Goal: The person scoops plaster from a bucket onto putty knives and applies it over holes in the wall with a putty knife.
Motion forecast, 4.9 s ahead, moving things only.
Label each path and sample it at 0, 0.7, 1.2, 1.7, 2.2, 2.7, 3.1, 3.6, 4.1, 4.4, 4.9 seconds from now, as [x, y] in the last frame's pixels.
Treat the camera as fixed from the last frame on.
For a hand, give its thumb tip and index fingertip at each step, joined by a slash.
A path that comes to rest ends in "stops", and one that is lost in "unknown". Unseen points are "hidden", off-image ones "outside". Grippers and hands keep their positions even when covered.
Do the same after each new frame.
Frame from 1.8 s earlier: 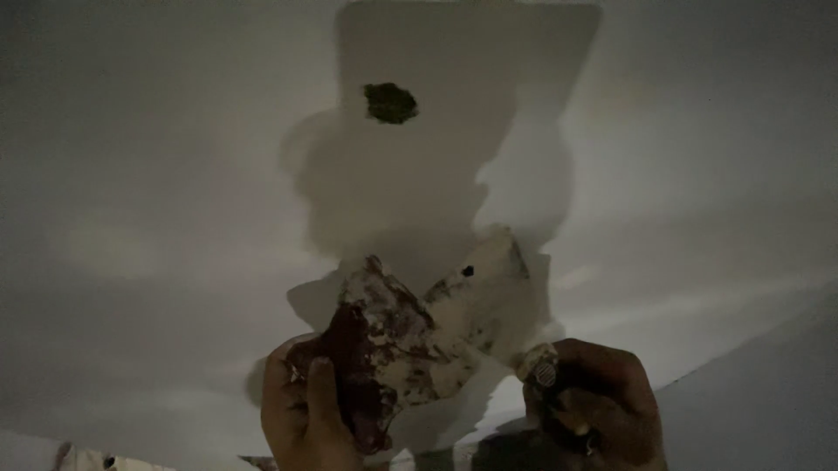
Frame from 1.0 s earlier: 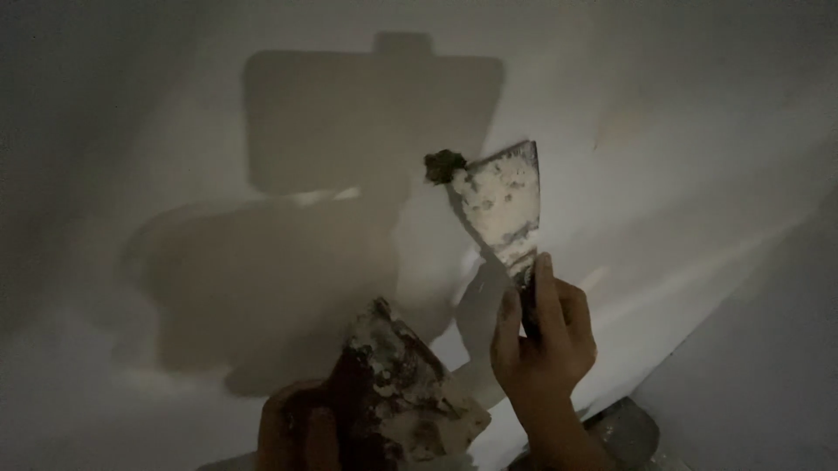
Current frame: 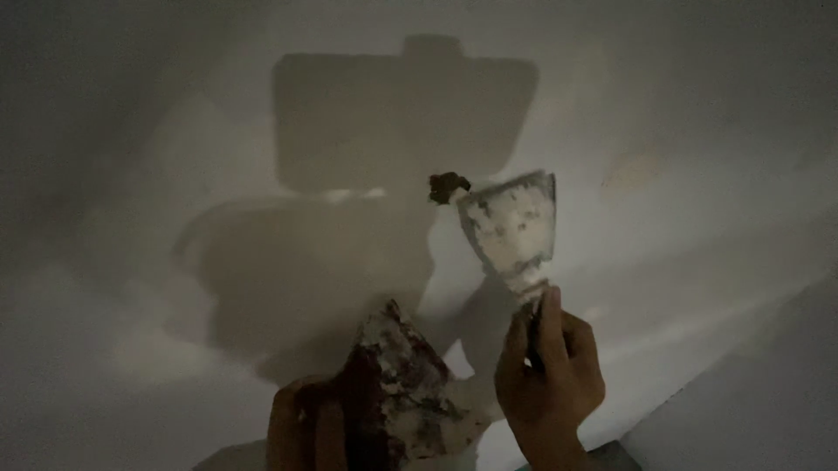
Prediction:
metal putty knife with black and yellow handle: [522, 267] [500, 279] [524, 296] [517, 275] [517, 259] [497, 252] [484, 307] [467, 357] [501, 334] [497, 413] [460, 392]
wide dark red plaster scraper: hidden hidden hidden hidden hidden hidden hidden [368, 396] [378, 417] [389, 427] [378, 427]
right hand: [523, 315]/[548, 282] [497, 326]/[523, 299] [519, 347]/[548, 315] [506, 332]/[536, 294] [504, 329]/[536, 287] [495, 312]/[516, 273] [494, 349]/[512, 310] [503, 395]/[499, 348] [502, 370]/[521, 344] [499, 372]/[486, 348] [454, 381]/[472, 351]

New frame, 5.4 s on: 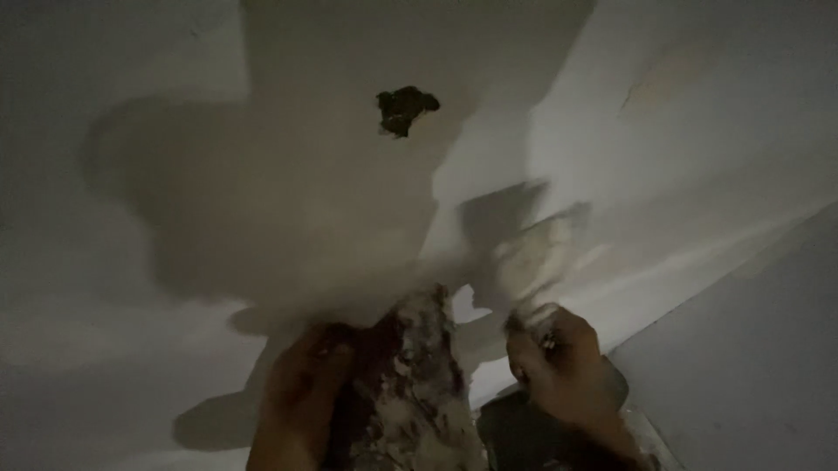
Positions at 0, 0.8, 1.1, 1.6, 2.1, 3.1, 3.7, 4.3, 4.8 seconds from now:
metal putty knife with black and yellow handle: [534, 277] [535, 360] [601, 457] outside [513, 447] [521, 389] [499, 364] [566, 330] [532, 360]
wide dark red plaster scraper: [403, 379] [389, 388] [403, 381] [402, 368] [398, 361] [413, 354] [416, 341] [405, 344] [401, 327]
left hand: [348, 340]/[357, 326] [337, 353]/[357, 334] [335, 371]/[339, 348] [349, 380]/[334, 363] [356, 374]/[336, 354] [369, 351]/[366, 324] [387, 353]/[372, 318] [343, 341]/[345, 315] [343, 318]/[352, 300]
right hand: [510, 335]/[514, 336] [561, 400]/[545, 369] [630, 469]/[615, 440] [570, 437]/[552, 418] outside [580, 437]/[561, 418] [557, 398]/[547, 369] [632, 392]/[605, 354] [595, 435]/[586, 382]

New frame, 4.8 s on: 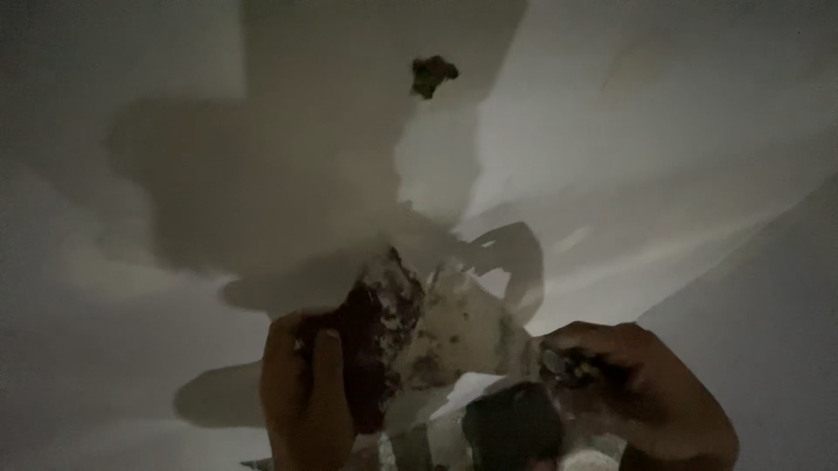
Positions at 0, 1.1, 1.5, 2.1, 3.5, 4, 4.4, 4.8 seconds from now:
metal putty knife with black and yellow handle: [500, 343] [547, 392] [560, 368] [488, 362] [475, 341] [528, 248] [535, 256] [519, 139]
wide dark red plaster scraper: [380, 334] [395, 351] [388, 350] [388, 370] [387, 378] [390, 351] [391, 354] [397, 365]
left hand: [324, 332]/[331, 317] [329, 344]/[333, 327] [327, 350]/[319, 333] [356, 373]/[339, 353] [333, 385]/[320, 367] [312, 334]/[319, 309] [318, 326]/[328, 300] [333, 336]/[340, 300]
right hand: [565, 397]/[549, 351] [621, 410]/[590, 381] [602, 413]/[603, 387] [547, 423]/[537, 387] [532, 383]/[525, 347] [564, 338]/[570, 295] [597, 331]/[591, 286] [612, 185]/[576, 200]

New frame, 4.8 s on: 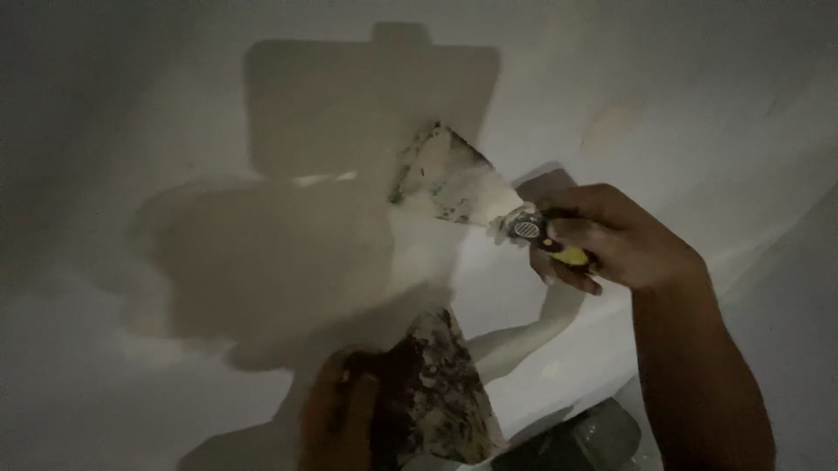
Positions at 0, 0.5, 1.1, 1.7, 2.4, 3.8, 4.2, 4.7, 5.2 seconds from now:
metal putty knife with black and yellow handle: [491, 204] [497, 230] [499, 245] [510, 249] [566, 412] [508, 399] [504, 401] [504, 396] [505, 364]
wide dark red plaster scraper: [422, 392] [422, 391] [431, 388] [432, 391] [416, 365] [419, 378] [416, 387] [420, 409] [418, 402]
left hand: [367, 373]/[368, 344] [362, 373]/[370, 351] [372, 381]/[381, 356] [381, 380]/[381, 359] [369, 383]/[349, 378] [382, 393]/[372, 384] [381, 400]/[367, 387] [397, 411]/[396, 396] [385, 400]/[369, 385]
right hand: [557, 228]/[536, 241] [548, 248]/[520, 256] [561, 270]/[532, 271] [549, 304]/[533, 299] [618, 424]/[608, 379] [553, 424]/[548, 395] [547, 427]/[543, 393] [548, 427]/[544, 394] [540, 382]/[533, 344]

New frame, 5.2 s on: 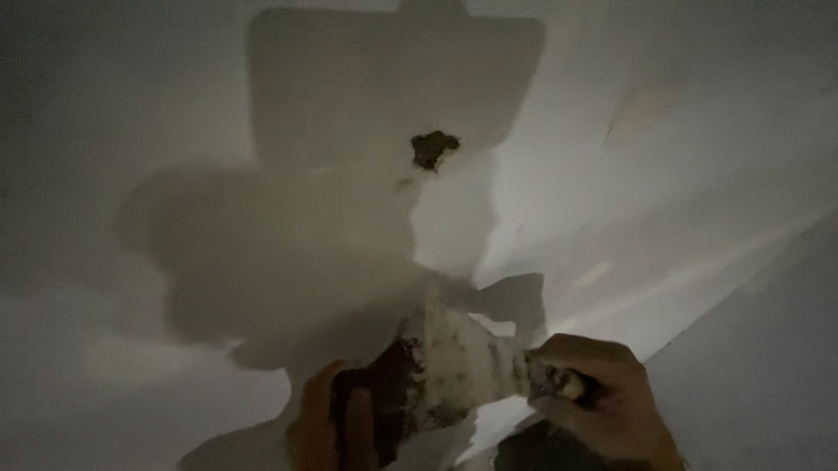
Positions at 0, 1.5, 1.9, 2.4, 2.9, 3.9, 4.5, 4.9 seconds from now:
metal putty knife with black and yellow handle: [498, 366] [493, 248] [496, 230] [487, 247] [494, 246] [492, 234] [469, 361] [459, 373]
wide dark red plaster scraper: [393, 390] [403, 390] [404, 390] [401, 399] [398, 393] [389, 385] [375, 383] [367, 411]
left hand: [355, 385]/[341, 364] [336, 383]/[330, 358] [334, 380]/[331, 355] [335, 382]/[333, 358] [332, 376]/[331, 355] [318, 370]/[319, 351] [306, 367]/[308, 346] [308, 369]/[316, 362]
right hand: [537, 393]/[535, 348] [528, 284]/[505, 326] [526, 271]/[494, 306] [518, 287]/[492, 329] [524, 291]/[492, 334] [524, 281]/[490, 321] [508, 351]/[486, 373] [501, 362]/[512, 397]

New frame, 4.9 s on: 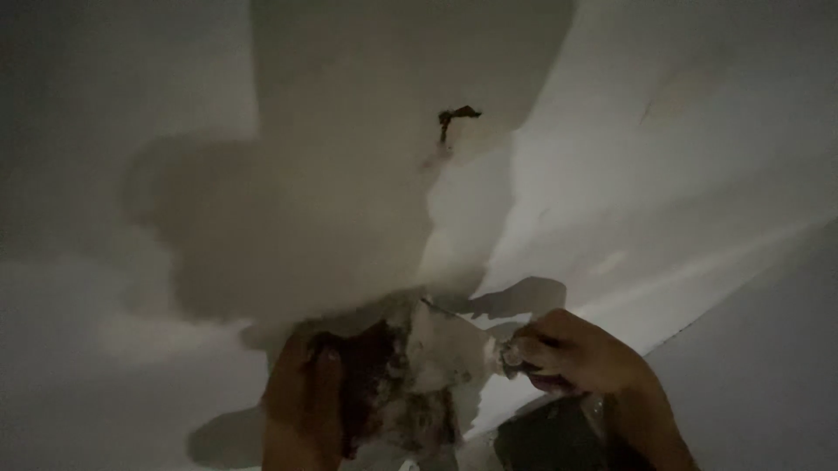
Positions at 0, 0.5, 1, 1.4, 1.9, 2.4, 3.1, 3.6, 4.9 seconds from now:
metal putty knife with black and yellow handle: [474, 353] [504, 372] [497, 373] [502, 389] [493, 383] [520, 368] [477, 390] [546, 380] [482, 406]
wide dark red plaster scraper: [382, 390] [383, 402] [402, 406] [388, 396] [391, 417] [383, 413] [384, 413] [387, 387] [396, 423]
left hand: [324, 347]/[331, 342] [322, 365]/[326, 343] [343, 367]/[350, 356] [323, 370]/[338, 356] [328, 390]/[336, 375] [319, 384]/[328, 370] [329, 368]/[348, 366] [310, 388]/[316, 369] [404, 422]/[407, 413]
right hand: [516, 341]/[527, 377] [547, 354]/[543, 361] [520, 387]/[528, 360] [526, 400]/[535, 369] [530, 394]/[531, 422] [544, 374]/[543, 380] [512, 397]/[528, 418] [583, 438]/[578, 404] [541, 445]/[523, 409]

